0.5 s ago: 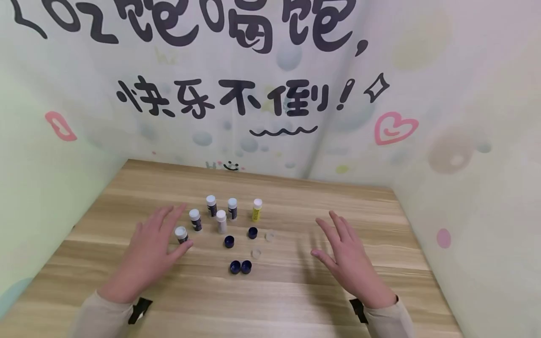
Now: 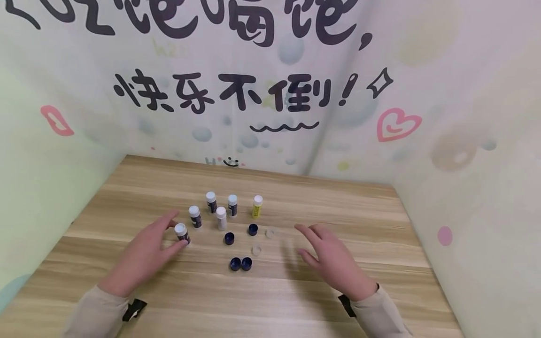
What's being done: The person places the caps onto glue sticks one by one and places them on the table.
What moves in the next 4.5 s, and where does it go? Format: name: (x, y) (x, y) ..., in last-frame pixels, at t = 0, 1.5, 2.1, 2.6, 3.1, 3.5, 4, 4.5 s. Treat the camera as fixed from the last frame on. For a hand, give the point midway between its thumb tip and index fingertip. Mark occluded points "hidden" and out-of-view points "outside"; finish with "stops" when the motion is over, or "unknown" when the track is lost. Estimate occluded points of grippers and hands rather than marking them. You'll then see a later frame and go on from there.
dark blue glue stick: (183, 235) (186, 234) (188, 235) (191, 236) (192, 236) (199, 240) (206, 238) (219, 239)
dark blue glue stick cap: (247, 264) (247, 264) (247, 262) (249, 264) (249, 264) (249, 258) (251, 253) (255, 249)
left hand: (183, 226) (190, 235) (191, 236) (194, 237) (196, 237) (201, 242) (210, 240) (223, 241)
right hand: (295, 237) (248, 257) (245, 263) (246, 266) (246, 266) (246, 261) (246, 253) (250, 249)

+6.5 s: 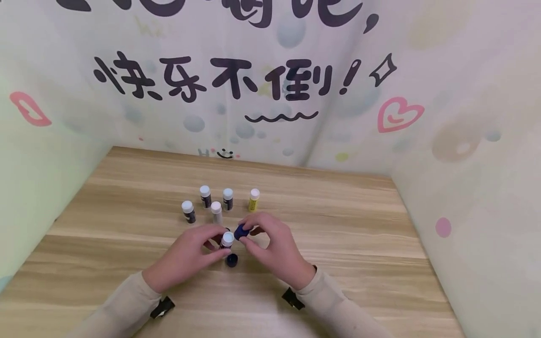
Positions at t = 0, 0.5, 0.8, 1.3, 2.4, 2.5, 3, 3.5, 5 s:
dark blue glue stick: (227, 243) (230, 246) (231, 247) (231, 246) (233, 248) (234, 247) (233, 248) (234, 247) (258, 237)
dark blue glue stick cap: (242, 231) (237, 235) (237, 236) (238, 235) (238, 237) (238, 237) (237, 237) (238, 237) (266, 224)
right hand: (240, 234) (237, 237) (236, 237) (237, 238) (238, 242) (238, 242) (238, 242) (238, 243) (264, 225)

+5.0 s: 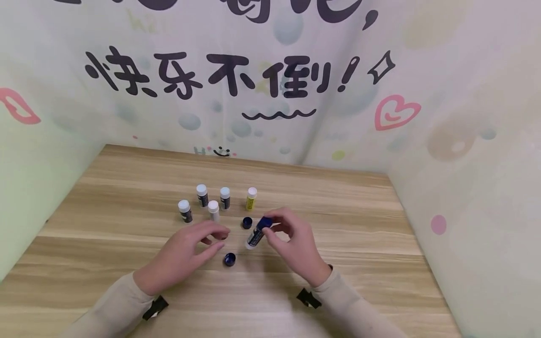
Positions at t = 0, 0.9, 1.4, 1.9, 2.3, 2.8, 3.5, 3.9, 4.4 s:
dark blue glue stick: (256, 237) (310, 219) (321, 218) stops
dark blue glue stick cap: (265, 223) (315, 212) (328, 209) (325, 208) stops
left hand: (227, 239) (182, 222) (163, 209) (177, 209) (175, 217) (174, 218) (181, 207) (188, 208) (190, 209)
right hand: (262, 224) (312, 212) (325, 208) (322, 210) (321, 210) (320, 211) (273, 222) (227, 257) (218, 265)

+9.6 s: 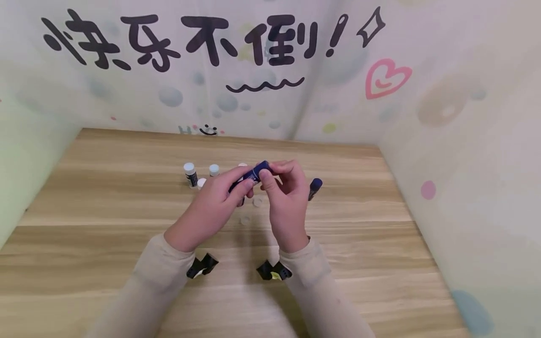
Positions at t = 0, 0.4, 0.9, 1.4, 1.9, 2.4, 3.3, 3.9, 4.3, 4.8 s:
dark blue glue stick: (246, 179) (249, 181) (249, 182) (246, 183) (248, 185) (273, 183) (302, 204) stops
dark blue glue stick cap: (262, 170) (266, 171) (262, 174) (260, 174) (258, 174) (281, 168) (307, 196) (308, 195) (306, 197) (304, 199)
left hand: (256, 181) (260, 183) (258, 184) (259, 182) (260, 184) (255, 171) (254, 174) (235, 165) (182, 172) (180, 174)
right hand: (265, 172) (269, 170) (269, 173) (266, 176) (265, 171) (280, 163) (303, 194) (301, 190) (265, 200) (221, 214)

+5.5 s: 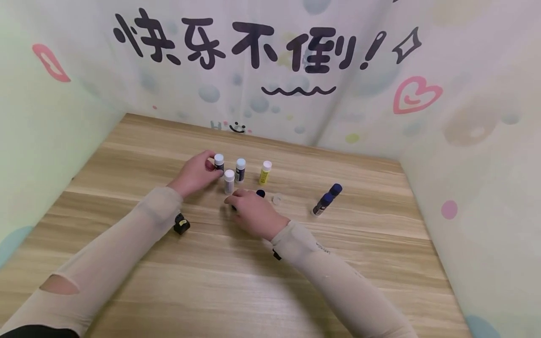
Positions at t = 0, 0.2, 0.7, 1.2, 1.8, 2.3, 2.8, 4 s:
dark blue glue stick: (219, 165) (219, 165) (207, 151) (221, 145) (263, 168) (260, 178) stops
dark blue glue stick cap: (234, 206) (234, 211) (237, 206) (252, 175) (282, 154) (272, 164) (267, 166) (268, 168)
left hand: (219, 165) (220, 166) (209, 153) (225, 143) (263, 174) (263, 183) stops
right hand: (230, 209) (230, 211) (234, 208) (246, 174) (281, 154) (272, 164) (268, 168) (268, 169)

